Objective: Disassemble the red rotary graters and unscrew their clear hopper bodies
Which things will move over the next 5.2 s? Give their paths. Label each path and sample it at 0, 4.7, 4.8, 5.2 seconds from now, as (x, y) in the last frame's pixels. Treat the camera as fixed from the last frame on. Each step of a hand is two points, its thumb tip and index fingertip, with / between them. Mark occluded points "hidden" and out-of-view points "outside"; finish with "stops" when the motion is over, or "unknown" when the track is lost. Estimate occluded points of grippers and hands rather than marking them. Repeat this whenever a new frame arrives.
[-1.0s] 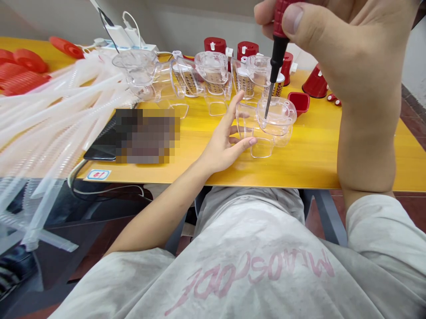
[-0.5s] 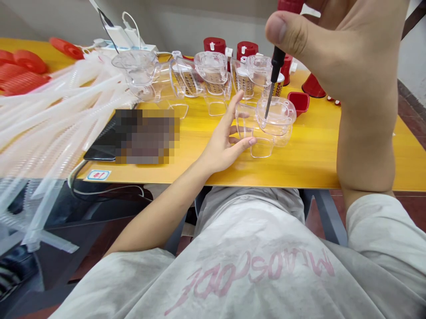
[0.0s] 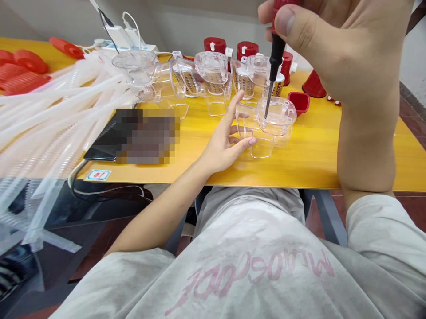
left hand: (255, 145)/(240, 94) (278, 100)/(271, 98) (277, 100)/(271, 98) (278, 99)/(273, 93)

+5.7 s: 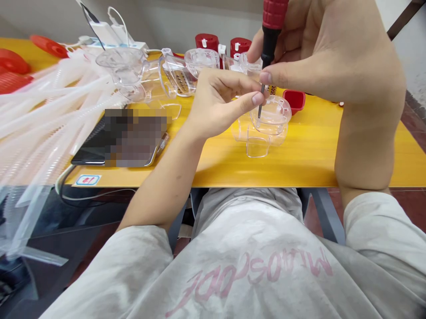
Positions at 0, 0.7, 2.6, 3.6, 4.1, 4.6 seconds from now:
red and black screwdriver: (270, 43) (270, 44) (334, 11) (308, 57) (334, 37) (318, 49)
left hand: (270, 99)/(262, 105) (272, 104)/(260, 101) (253, 101)/(255, 95) (258, 103)/(254, 101) (257, 128)/(261, 107) (252, 138)/(257, 113)
right hand: (260, 80)/(272, 29) (256, 88)/(263, 6) (306, 46)/(323, 1) (299, 83)/(306, 72) (330, 18)/(336, 15) (305, 35)/(333, 24)

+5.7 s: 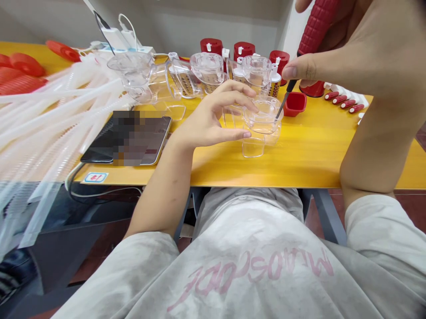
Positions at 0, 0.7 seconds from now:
right hand: (286, 80)/(289, 18) (290, 5)/outside

